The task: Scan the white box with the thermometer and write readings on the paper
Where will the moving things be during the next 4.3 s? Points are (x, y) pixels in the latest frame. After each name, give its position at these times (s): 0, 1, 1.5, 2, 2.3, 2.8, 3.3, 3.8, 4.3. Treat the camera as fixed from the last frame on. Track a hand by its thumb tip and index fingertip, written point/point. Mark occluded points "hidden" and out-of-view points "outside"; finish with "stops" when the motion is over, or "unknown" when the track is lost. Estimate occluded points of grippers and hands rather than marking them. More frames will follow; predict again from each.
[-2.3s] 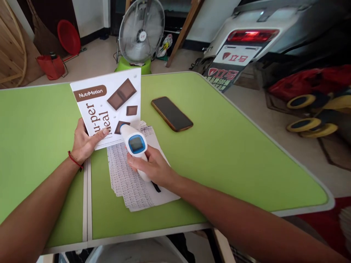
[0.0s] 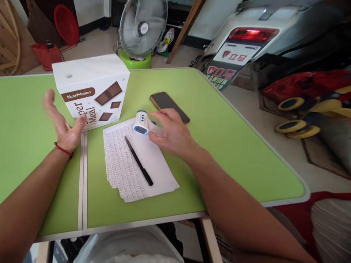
black pen: (139, 161) (166, 146) (160, 144) stops
right hand: (148, 133)/(147, 124) (140, 137)/(133, 137) (133, 144)/(135, 147) (132, 146)/(135, 148) (134, 144)/(136, 147) (133, 144)/(136, 147) stops

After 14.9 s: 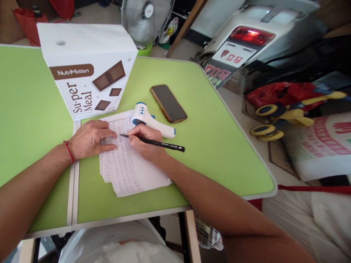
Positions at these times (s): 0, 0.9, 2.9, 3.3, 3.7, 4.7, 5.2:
white NutriMotion box: (88, 70) (88, 70) (87, 76) (84, 68) (103, 90) (107, 91) (107, 91)
white and blue infrared thermometer: (147, 119) (147, 119) (141, 117) (158, 113) (131, 138) stops
black pen: (152, 142) (153, 141) (148, 175) stops
left hand: (117, 146)/(116, 139) (118, 146)/(116, 139) (98, 123)/(91, 95) (88, 105)/(75, 91) (100, 114)/(88, 103) (102, 118)/(89, 105) (102, 117)/(90, 104)
right hand: (130, 138)/(129, 140) (131, 137)/(130, 139) (144, 127)/(145, 115) (138, 131)/(143, 120) (117, 150)/(120, 149) stops

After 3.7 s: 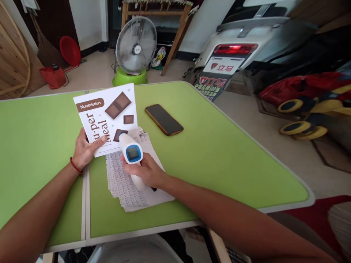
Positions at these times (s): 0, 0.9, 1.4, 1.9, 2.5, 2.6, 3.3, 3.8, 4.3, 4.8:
white NutriMotion box: (108, 118) (110, 119) (110, 120) (97, 113) stops
white and blue infrared thermometer: (132, 156) (132, 157) (132, 156) (140, 138) (144, 136) (144, 136) (142, 140) stops
black pen: (154, 188) (154, 188) (154, 188) (154, 188) (154, 188) (154, 188) (149, 157) (161, 154) (156, 156) (158, 156)
left hand: (106, 138)/(97, 129) (108, 140)/(98, 130) (108, 140)/(98, 130) (101, 135)/(86, 122) (100, 133)/(81, 115) (97, 133)/(70, 112) (124, 162)/(120, 151) (125, 164)/(122, 155) stops
right hand: (123, 167)/(126, 166) (123, 169)/(127, 169) (123, 168)/(126, 167) (140, 149)/(139, 143) (147, 145)/(147, 138) (147, 144)/(146, 135) (135, 152)/(135, 142) (133, 149)/(136, 156) stops

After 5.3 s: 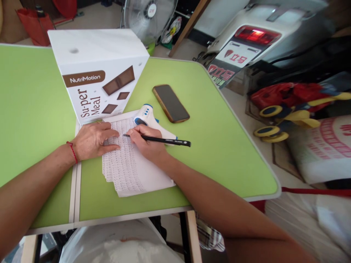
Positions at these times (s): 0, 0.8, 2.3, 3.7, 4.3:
right hand: (129, 131)/(132, 140) (133, 129)/(135, 138) (134, 133)/(135, 136) stops

